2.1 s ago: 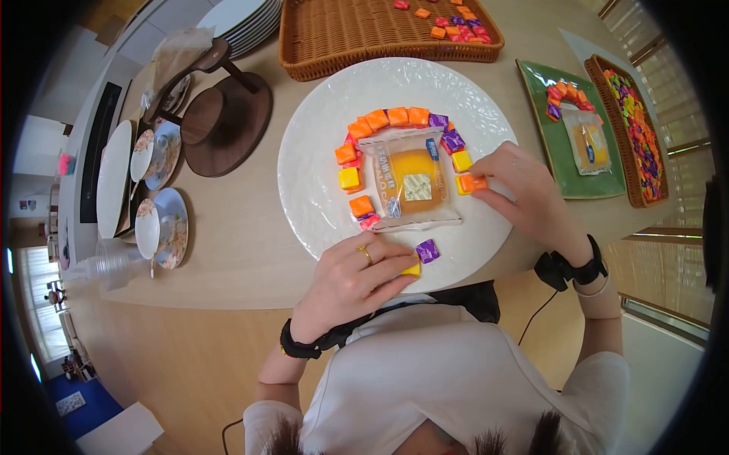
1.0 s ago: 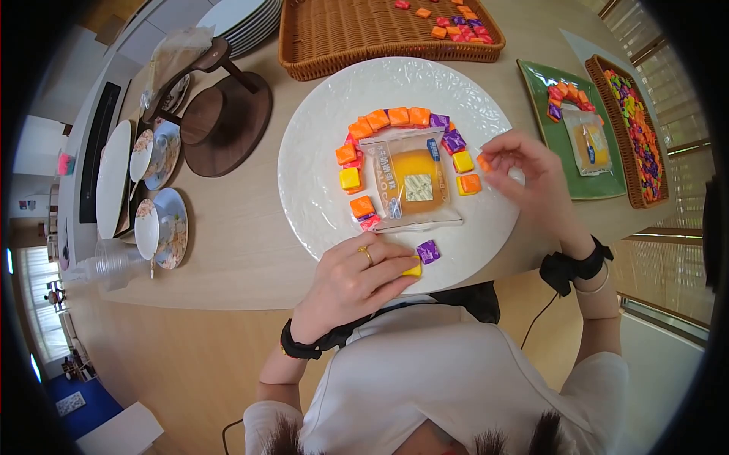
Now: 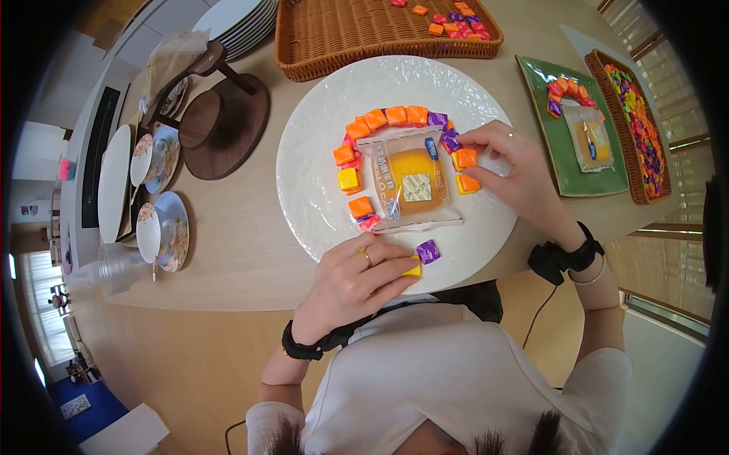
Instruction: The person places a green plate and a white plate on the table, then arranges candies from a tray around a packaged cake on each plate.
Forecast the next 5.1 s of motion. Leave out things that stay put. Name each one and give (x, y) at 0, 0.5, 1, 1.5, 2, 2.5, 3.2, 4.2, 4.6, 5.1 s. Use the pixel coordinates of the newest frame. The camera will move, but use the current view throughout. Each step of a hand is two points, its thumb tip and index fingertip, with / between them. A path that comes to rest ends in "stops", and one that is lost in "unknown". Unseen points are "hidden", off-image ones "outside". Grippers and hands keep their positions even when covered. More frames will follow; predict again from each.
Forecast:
yellow wrapped candy: (412, 268) (408, 269) (422, 253) (461, 208) (472, 182) (473, 181) (474, 177) (467, 182) stops
left hand: (410, 279)/(412, 263) (408, 285)/(402, 260) (413, 269)/(407, 237) (405, 262)/(415, 225) (396, 271)/(412, 263) (411, 278)/(429, 265) (412, 276)/(429, 264) (409, 278)/(427, 264) (364, 245)/(359, 231) (369, 238)/(357, 217)
right hand: (472, 172)/(465, 142) (481, 187)/(481, 149) (437, 272)/(427, 245) (467, 226)/(465, 200) (476, 198)/(490, 181) (477, 194)/(481, 175) (481, 191)/(492, 166) (473, 197)/(481, 174) (459, 239)/(467, 219) (467, 241)/(477, 227)

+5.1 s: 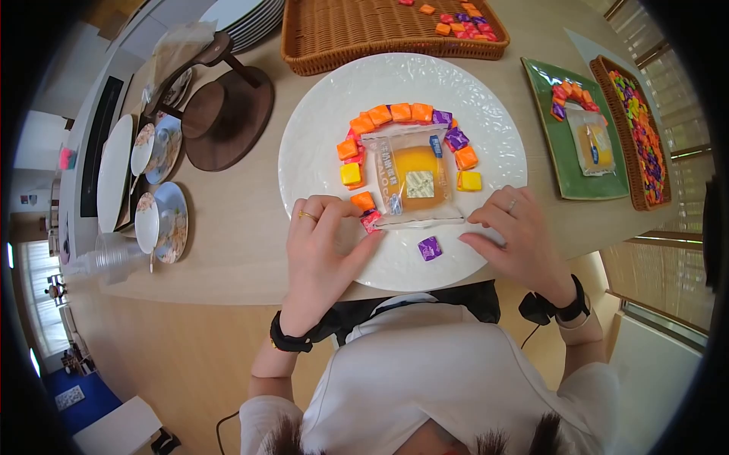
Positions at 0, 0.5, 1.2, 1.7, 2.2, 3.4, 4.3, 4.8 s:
orange wrapped candy: (363, 202) (363, 202) (363, 202) (364, 195) (357, 201) (345, 198) (353, 198) (352, 196)
left hand: (370, 234)/(359, 212) (364, 240)/(354, 224) (365, 232)/(354, 222) (355, 207)/(360, 184) (356, 213)/(359, 186) (345, 214)/(339, 195) (347, 212)/(342, 192) (370, 237)/(372, 211)
right hand: (468, 240)/(478, 226) (471, 234)/(480, 224) (471, 228)/(476, 222) (472, 225)/(475, 221) stops

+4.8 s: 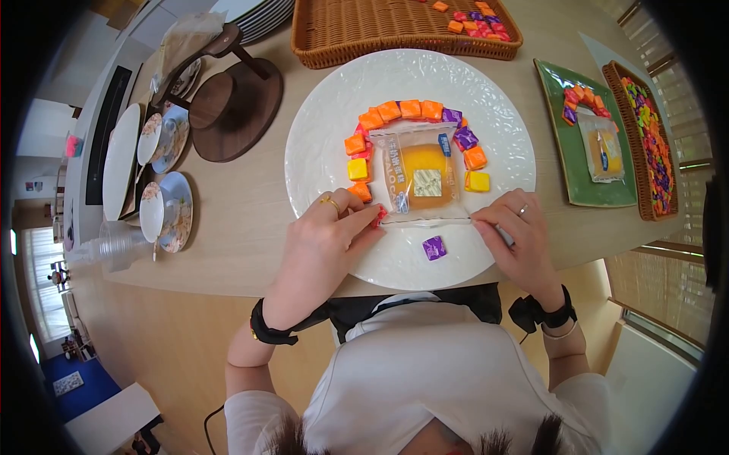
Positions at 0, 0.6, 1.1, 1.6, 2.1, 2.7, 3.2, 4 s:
purple wrapped candy: (434, 248) (434, 248) (424, 253) (384, 233) stops
row of orange and pink wrapped candies: (401, 111) (401, 111) (401, 111) (401, 111) (401, 111) (401, 111) (402, 108) (399, 97)
left hand: (375, 233)/(377, 208) (359, 221)/(357, 209) (361, 234)/(357, 223) (370, 250)/(370, 240) (358, 238)/(349, 214) (358, 123)/(357, 93) (398, 122)/(388, 106) (390, 112)/(384, 99)
right hand: (480, 223)/(483, 221) (480, 224)/(482, 222) (443, 265)/(432, 254) (413, 262)/(405, 251) (507, 171)/(503, 137) (458, 114)/(454, 82) (413, 116)/(408, 104) (408, 102)/(407, 94)

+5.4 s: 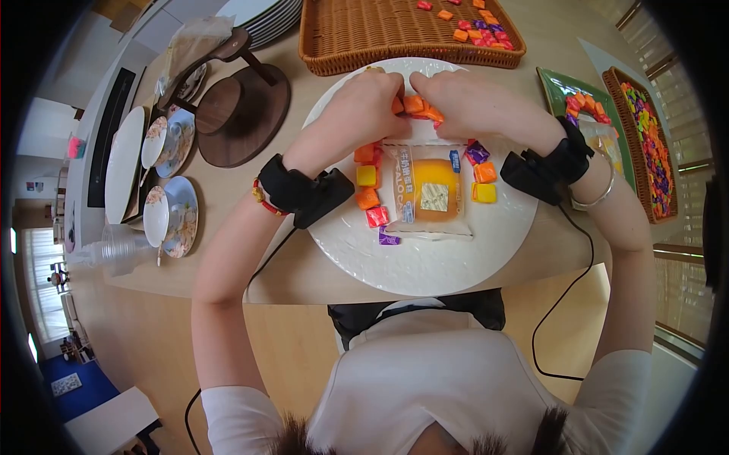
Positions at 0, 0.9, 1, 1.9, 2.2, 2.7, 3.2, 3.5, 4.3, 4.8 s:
packaged yellow cake: (428, 190) (428, 190) (428, 190) (428, 190) (428, 190) (428, 190) (428, 190) (423, 188) (422, 165) (424, 166)
purple wrapped candy: hidden hidden (449, 111) (469, 112) stops
left hand: (403, 125)/(393, 107) (398, 124)/(390, 91) (387, 122)/(378, 83) (354, 166)/(358, 140) (353, 162)/(352, 125) (354, 159)/(358, 119) (351, 159)/(353, 120) (348, 166)/(347, 124) (351, 165)/(350, 122) (383, 145)/(364, 86)
right hand: (452, 124)/(431, 95) (442, 121)/(431, 86) (449, 117)/(438, 80) (476, 111)/(473, 100) (471, 113)/(467, 103) (395, 133)/(396, 134) (400, 146)/(397, 132) (448, 247)/(424, 182) (454, 200)/(441, 148) (468, 188)/(459, 150)

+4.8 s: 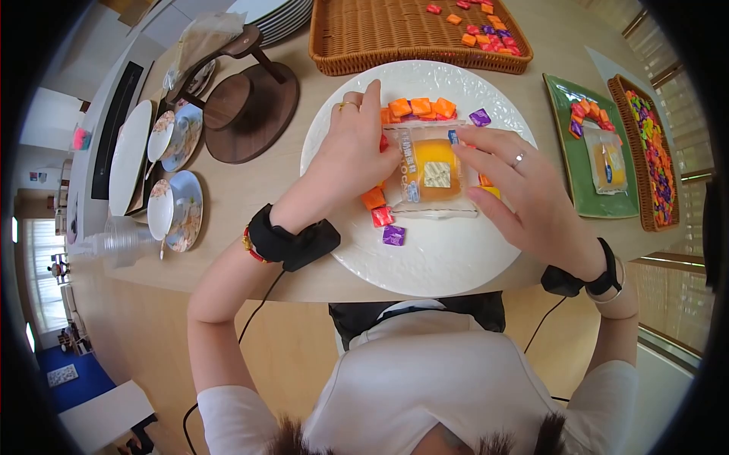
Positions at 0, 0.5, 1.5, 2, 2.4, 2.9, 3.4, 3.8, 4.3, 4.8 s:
orange wrapped candy: hidden hidden (356, 153) (353, 151) (371, 151) (374, 157) hidden hidden hidden (374, 155)
left hand: (390, 146)/(373, 87) (384, 140)/(374, 84) (394, 220)/(412, 176) (344, 157)/(344, 138) (358, 161)/(363, 143) (357, 162)/(364, 145) (362, 165)/(385, 157) (375, 165)/(387, 158) (370, 174)/(380, 168) (373, 184)/(380, 177)
right hand: (473, 190)/(465, 153) (514, 132)/(506, 115) (464, 128)/(461, 124) (499, 153)/(494, 139) (511, 179)/(506, 166) (506, 187)/(500, 173) (508, 192)/(500, 179) (513, 196)/(506, 184) (508, 198)/(503, 185) (509, 200)/(503, 188)

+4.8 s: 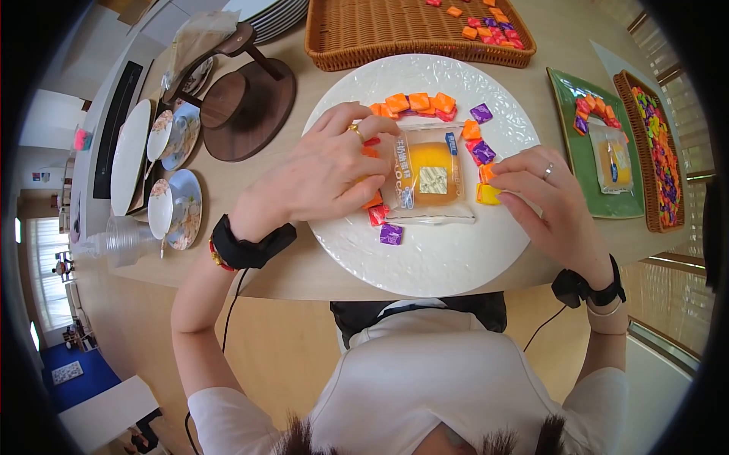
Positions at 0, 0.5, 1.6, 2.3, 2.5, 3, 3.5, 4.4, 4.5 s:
purple wrapped candy: (391, 233) (391, 233) (376, 215) (383, 216) (383, 214) (383, 213) (379, 216) (371, 216) (371, 216)
left hand: (368, 182)/(377, 174) (357, 231)/(375, 218) (362, 221)/(356, 214) (369, 218)/(364, 213) (371, 215)/(364, 209) (375, 228)/(370, 208) (363, 234)/(368, 215) (355, 184)/(365, 160) (356, 185)/(363, 161)
right hand: (509, 199)/(504, 187) (512, 209)/(507, 196) (498, 222)/(496, 210) (426, 285)/(417, 253) (419, 275)/(413, 237) (409, 271)/(408, 227) (410, 270)/(406, 223) (453, 261)/(443, 207) (464, 254)/(453, 203)

